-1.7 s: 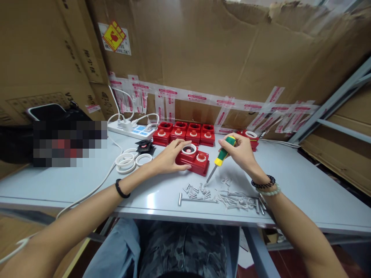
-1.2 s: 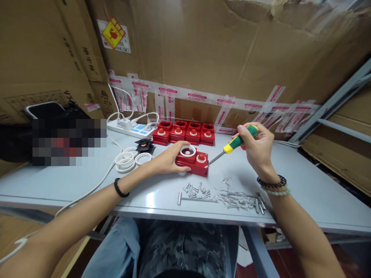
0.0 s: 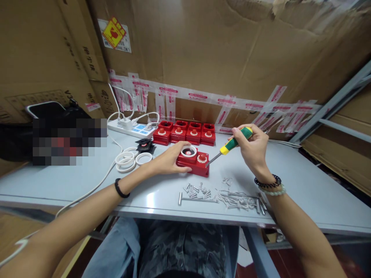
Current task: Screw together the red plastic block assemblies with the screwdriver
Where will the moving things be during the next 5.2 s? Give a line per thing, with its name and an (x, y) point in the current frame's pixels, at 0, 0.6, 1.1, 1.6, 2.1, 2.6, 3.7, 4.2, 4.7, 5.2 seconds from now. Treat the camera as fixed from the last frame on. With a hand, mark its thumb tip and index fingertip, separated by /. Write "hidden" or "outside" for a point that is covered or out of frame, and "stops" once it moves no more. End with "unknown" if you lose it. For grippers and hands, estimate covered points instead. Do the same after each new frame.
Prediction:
green and yellow screwdriver: (228, 147) (228, 147) (215, 143) (217, 144) (220, 146) (218, 143) stops
right hand: (232, 128)/(236, 130) (229, 130)/(234, 131) (211, 137)/(209, 122) (214, 133)/(214, 125) (218, 130)/(216, 127) (221, 131)/(214, 118) (210, 137)/(214, 128) (212, 136)/(215, 126) (207, 140)/(217, 131) (219, 139)/(209, 121)

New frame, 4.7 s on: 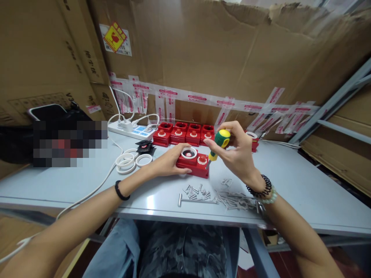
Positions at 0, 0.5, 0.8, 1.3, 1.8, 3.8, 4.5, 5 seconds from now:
green and yellow screwdriver: (218, 145) (216, 145) (215, 145) (220, 145) (209, 144) hidden (209, 153) (218, 151)
red plastic block with white ring: (194, 163) (194, 163) (194, 162) (194, 163) (193, 163) (194, 162) (195, 155) (197, 155)
left hand: (191, 171)/(194, 148) (191, 171)/(193, 148) (191, 172)/(194, 148) (191, 171)/(194, 148) (191, 172)/(194, 148) (191, 170)/(193, 148) (184, 158)/(189, 140) (188, 168)/(192, 142)
right hand: (206, 142)/(216, 133) (218, 141)/(208, 124) (209, 143)/(210, 129) (211, 135)/(217, 136) (204, 140)/(197, 130) unknown

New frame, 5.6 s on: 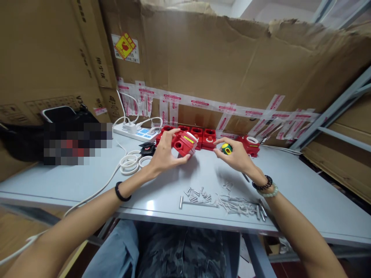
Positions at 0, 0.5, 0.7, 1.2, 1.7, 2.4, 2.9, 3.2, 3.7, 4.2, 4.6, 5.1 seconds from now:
green and yellow screwdriver: (228, 151) (212, 157) (220, 155) (250, 148) (230, 176) (262, 153) (241, 155) (240, 170) (236, 170) (232, 173) (228, 169) (225, 163)
red plastic block with white ring: (185, 144) (193, 152) (198, 154) (194, 156) (193, 157) (193, 157) (194, 157) (195, 156) (201, 151) (202, 153) stops
metal T-handle key with chain: (247, 202) (247, 202) (247, 202) (247, 202) (245, 202) (250, 192) (244, 192) (243, 192) (245, 192) (247, 194) (242, 192) (244, 192)
left hand: (188, 155)/(181, 130) (195, 167)/(191, 141) (191, 162)/(193, 145) (189, 164)/(186, 153) (189, 165)/(187, 154) (189, 165)/(188, 154) (189, 166)/(189, 154) (191, 164)/(192, 149) (197, 159)/(197, 144) (203, 161)/(200, 147) stops
right hand: (215, 150)/(214, 145) (202, 163)/(202, 147) (208, 160)/(206, 149) (230, 149)/(230, 147) (230, 185)/(228, 185) (236, 145)/(240, 146) (223, 157)/(223, 158) (216, 163)/(217, 165) (213, 164)/(215, 165) (210, 163)/(211, 165) (209, 164)/(210, 166) (210, 161)/(209, 164)

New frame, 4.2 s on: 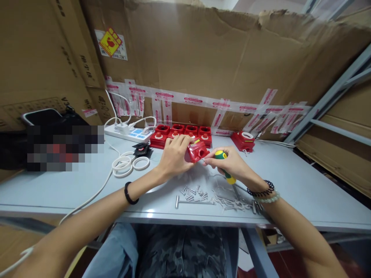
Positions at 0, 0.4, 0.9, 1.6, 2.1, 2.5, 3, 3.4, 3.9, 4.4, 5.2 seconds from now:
green and yellow screwdriver: (227, 170) (223, 166) (220, 160) (218, 162) (220, 159) (235, 146) (239, 152) (235, 151) (235, 150) (234, 151) (222, 160)
right hand: (204, 161)/(205, 162) (203, 162)/(204, 164) (204, 159)/(204, 162) (207, 162)/(205, 163) (204, 159)/(206, 157) (237, 145)/(242, 127) (236, 154)/(258, 140) (233, 153)/(254, 140) (233, 150)/(254, 138) (230, 153)/(252, 140) (228, 165)/(223, 147)

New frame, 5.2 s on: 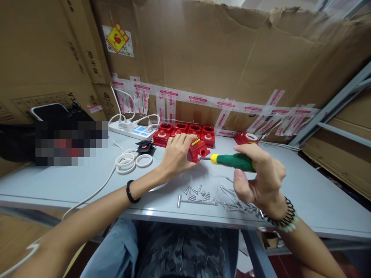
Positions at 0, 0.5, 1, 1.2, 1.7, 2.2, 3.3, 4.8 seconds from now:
left hand: (196, 158)/(196, 139) (197, 157)/(196, 140) (200, 159)/(196, 140) (198, 158)/(196, 139) (195, 157)/(195, 140) (195, 157)/(195, 140) (190, 156)/(193, 142) (185, 157)/(194, 155)
right hand: (235, 166)/(231, 148) (239, 161)/(233, 140) (233, 163)/(229, 154) (236, 168)/(229, 151) (229, 165)/(234, 155) (235, 149)/(241, 154) (224, 153)/(233, 155) (230, 150)/(237, 155)

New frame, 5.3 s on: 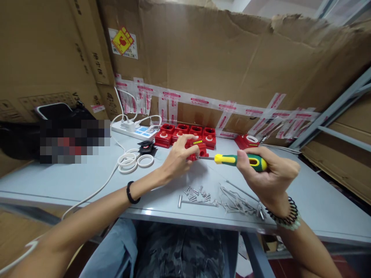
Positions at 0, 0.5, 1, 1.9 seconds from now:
green and yellow screwdriver: (235, 161) (253, 161) (212, 162) (235, 166)
left hand: (185, 158)/(196, 157) (189, 155)/(197, 145) (194, 155)/(197, 140) (194, 154)/(197, 139)
right hand: (238, 151)/(242, 157) (257, 147)/(257, 156) (201, 165)/(202, 162) (226, 168)/(225, 167)

